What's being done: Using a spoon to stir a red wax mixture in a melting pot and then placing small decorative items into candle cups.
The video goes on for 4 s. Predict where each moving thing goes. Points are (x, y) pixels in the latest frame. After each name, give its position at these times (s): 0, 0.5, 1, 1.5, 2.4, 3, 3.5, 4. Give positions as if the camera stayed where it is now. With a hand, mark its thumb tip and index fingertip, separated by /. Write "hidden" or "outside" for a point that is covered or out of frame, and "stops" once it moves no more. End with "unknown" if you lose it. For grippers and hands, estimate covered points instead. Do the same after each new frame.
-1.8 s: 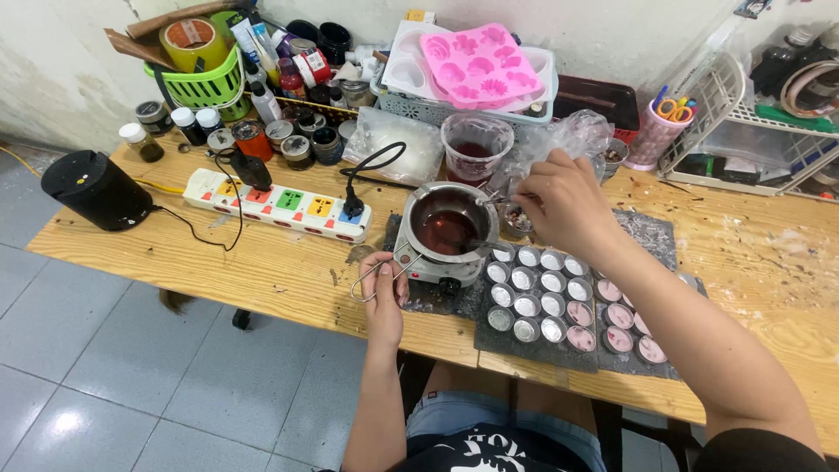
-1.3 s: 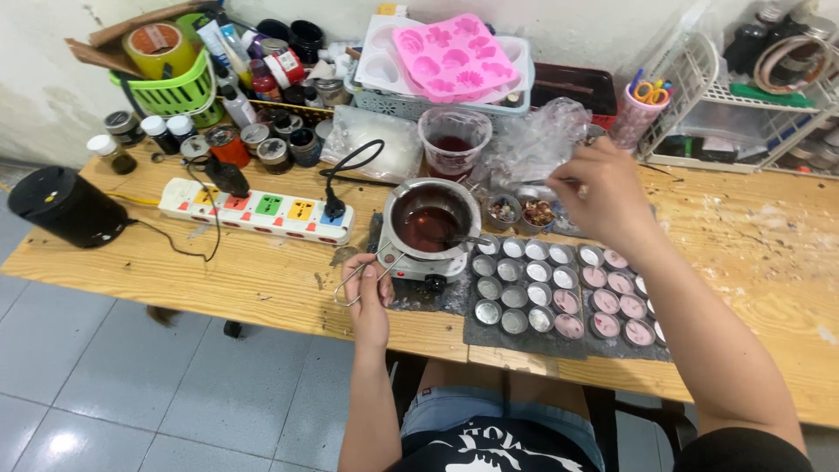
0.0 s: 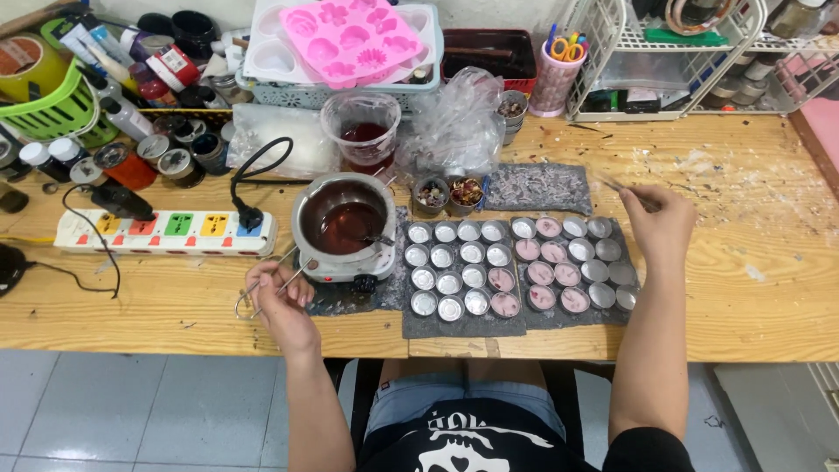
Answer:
metal tweezers: (611, 184) (574, 248) (559, 262) (444, 188) (459, 228) (455, 251) (452, 271) (452, 271)
metal spoon: (379, 239) (379, 239) (379, 239) (379, 239) (379, 239) (379, 239) (379, 214) (360, 179)
small metal tealight cup: (501, 279) (501, 279) (501, 279) (390, 209) (344, 217) stops
left hand: (264, 275)/(275, 268) (270, 274)/(280, 267) (278, 275)/(285, 268) (288, 280)/(291, 267) (289, 279)/(290, 267) (292, 280)/(293, 267) stops
right hand: (625, 192)/(634, 188) (569, 241)/(573, 242) (552, 257)/(560, 250) (446, 185)/(453, 173) (464, 245)/(473, 246) (421, 254)/(428, 217) (393, 190)/(388, 200) (412, 153)/(399, 159)

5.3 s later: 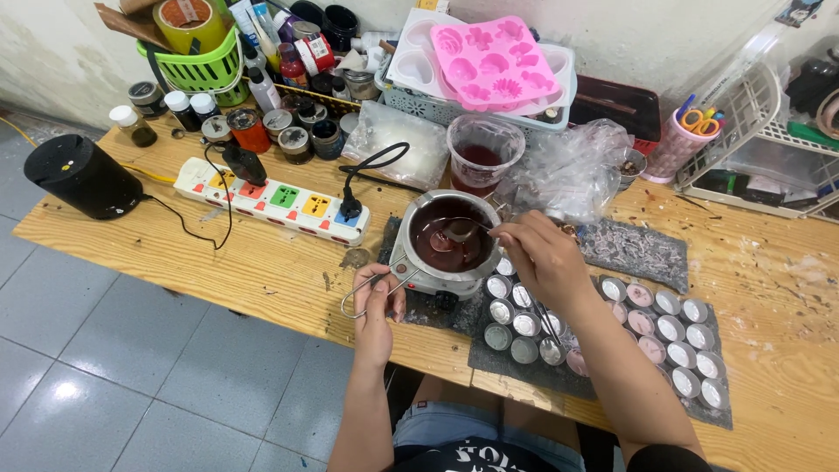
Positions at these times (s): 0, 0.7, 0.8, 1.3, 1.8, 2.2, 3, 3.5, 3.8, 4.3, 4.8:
metal spoon: (472, 229) (462, 229) (463, 231) (470, 236) (475, 241) (461, 233) (471, 232) (473, 242) (475, 232) (478, 247) (482, 246)
small metal tealight cup: (442, 240) (442, 245) (444, 248) (450, 248) (451, 255) (438, 246) (449, 246) (449, 247) (452, 246) (450, 251) (451, 243)
right hand: (500, 236)/(499, 231) (502, 228)/(495, 227) (509, 225)/(501, 225) (496, 257)/(490, 246) (502, 249)/(500, 243) (484, 261)/(475, 250) (490, 252)/(490, 244) (495, 253)/(491, 245) (497, 247)/(494, 239) (497, 252)/(492, 245) (492, 253)/(489, 246)

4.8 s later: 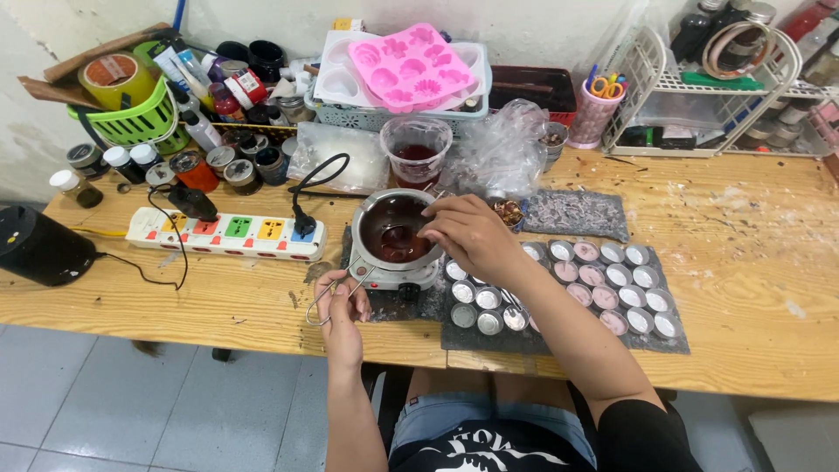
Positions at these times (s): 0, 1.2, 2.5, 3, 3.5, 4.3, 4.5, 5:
metal tweezers: (515, 303) (515, 303) (515, 303) (515, 303) (515, 303) (515, 303) (515, 303) (493, 276)
metal spoon: (418, 233) (412, 225) (412, 231) (411, 234) (419, 223) (427, 242) (432, 247) (432, 247)
right hand: (430, 238)/(427, 232) (440, 246)/(432, 236) (438, 246)/(433, 237) (440, 249)/(431, 240) (443, 238)/(439, 233) (443, 234)/(441, 228) (469, 239)/(468, 223) (497, 288)/(514, 282)

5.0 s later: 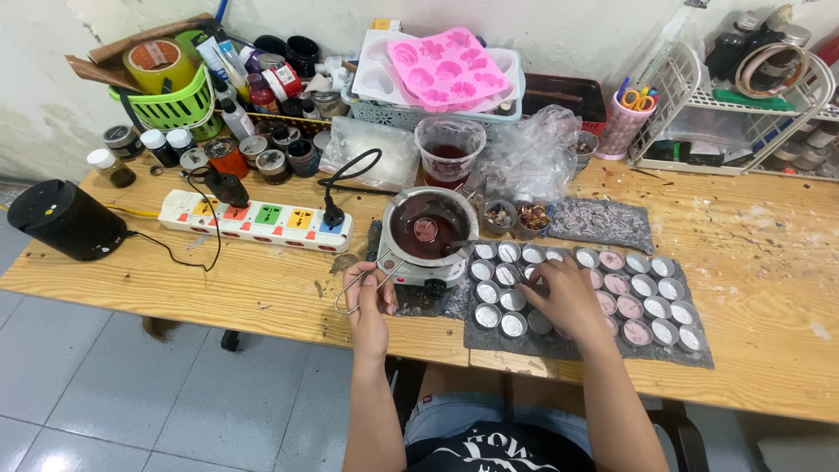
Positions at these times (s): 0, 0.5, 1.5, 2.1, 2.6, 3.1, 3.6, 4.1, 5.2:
metal tweezers: (516, 278) (537, 209) (425, 213) (447, 197) (436, 203) (430, 214) (458, 220) (488, 229) (504, 231)
small metal tealight cup: (426, 229) (426, 229) (425, 223) (441, 213) (427, 223) (423, 225) (449, 231) (460, 233) (464, 232)
right hand: (520, 290)/(536, 286) (544, 233)/(554, 227) (470, 223)/(459, 216) (494, 212)/(494, 207) (464, 211)/(473, 203) (457, 212)/(470, 211) (504, 234)/(502, 223) (512, 242)/(511, 232) (520, 245)/(519, 235)

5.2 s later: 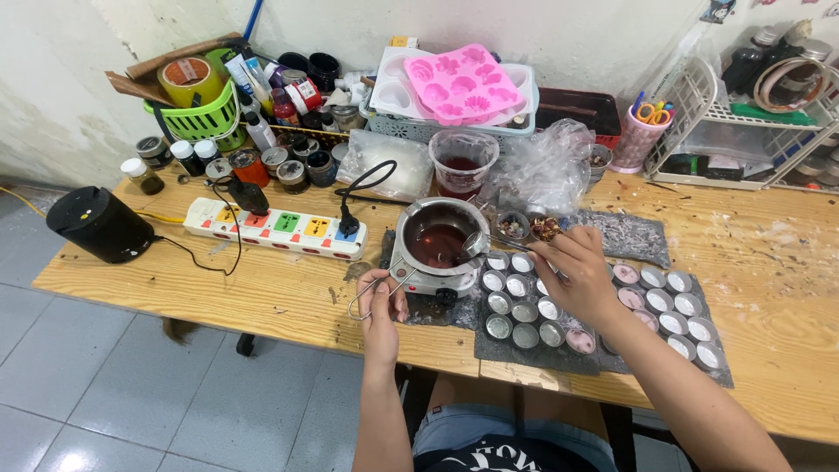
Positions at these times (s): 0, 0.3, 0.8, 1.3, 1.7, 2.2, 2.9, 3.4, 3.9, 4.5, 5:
metal tweezers: (514, 244) (515, 244) (513, 245) (514, 245) (509, 252) (523, 233) (603, 295) (602, 290) (558, 295) (543, 310) (543, 310)
metal spoon: (468, 258) (468, 258) (468, 258) (468, 258) (468, 258) (468, 258) (468, 258) (468, 258) (468, 258) (468, 258) (461, 213)
small metal tealight cup: (476, 243) (477, 242) (474, 244) (475, 241) (470, 248) (485, 229) (585, 309) (550, 305) stops
right hand: (532, 257)/(531, 247) (533, 255)/(532, 246) (531, 256)/(531, 248) (530, 256)/(530, 249) (528, 261)/(526, 254) (542, 247)/(541, 239) (623, 302)/(622, 302) (614, 305)/(618, 297) (548, 288)/(560, 287) (491, 271)/(501, 227) (483, 211)/(477, 205)

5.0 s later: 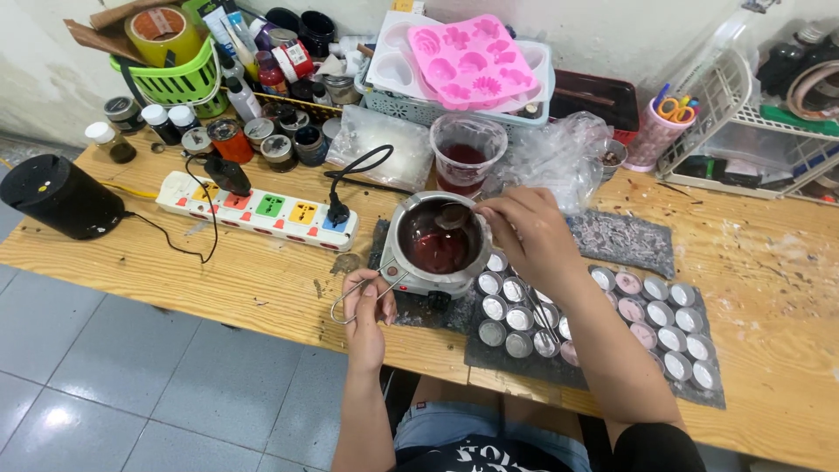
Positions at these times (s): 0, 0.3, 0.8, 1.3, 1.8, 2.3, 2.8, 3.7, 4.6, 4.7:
metal spoon: (461, 215) (463, 225) (459, 232) (458, 233) (459, 235) (455, 231) (464, 236) (457, 227) (468, 226) (467, 229)
left hand: (373, 287)/(378, 277) (371, 285)/(376, 276) (371, 285)/(372, 272) (360, 292)/(319, 266) (398, 276)/(374, 261) (400, 281)/(375, 262) stops
right hand: (486, 217)/(480, 209) (488, 229)/(487, 222) (478, 236)/(477, 231) (481, 238)/(477, 234) (480, 242)/(478, 236) (481, 242)/(477, 235) (490, 239)/(486, 234) (482, 238)/(482, 233) (494, 238)/(491, 229) (492, 240)/(490, 235)

